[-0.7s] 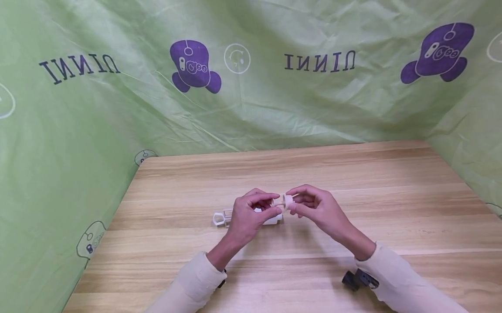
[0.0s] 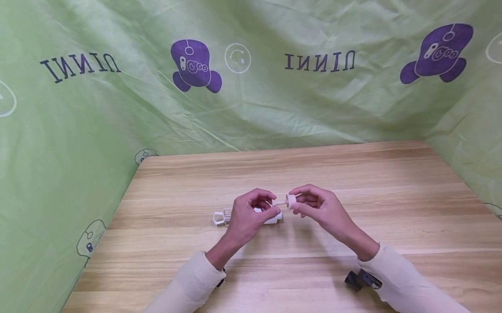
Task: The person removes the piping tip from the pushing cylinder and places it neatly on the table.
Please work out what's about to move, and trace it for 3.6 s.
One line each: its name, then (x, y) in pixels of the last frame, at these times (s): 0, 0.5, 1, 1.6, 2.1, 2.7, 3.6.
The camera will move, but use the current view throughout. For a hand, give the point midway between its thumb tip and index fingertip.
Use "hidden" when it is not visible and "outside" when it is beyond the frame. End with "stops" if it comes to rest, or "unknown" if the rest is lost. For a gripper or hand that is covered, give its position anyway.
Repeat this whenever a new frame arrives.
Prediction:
long thin white piping tip: (280, 204) (281, 206) (288, 209) (300, 211) (304, 212) (306, 213) (304, 225)
white screw-on collar ring: (292, 202) (301, 200) (313, 201) (322, 204) (324, 208) (328, 215) (328, 219)
left hand: (278, 206) (279, 210) (286, 214) (296, 213) (300, 217) (302, 217) (301, 229)
right hand: (292, 202) (302, 199) (313, 200) (325, 204) (326, 208) (328, 214) (326, 220)

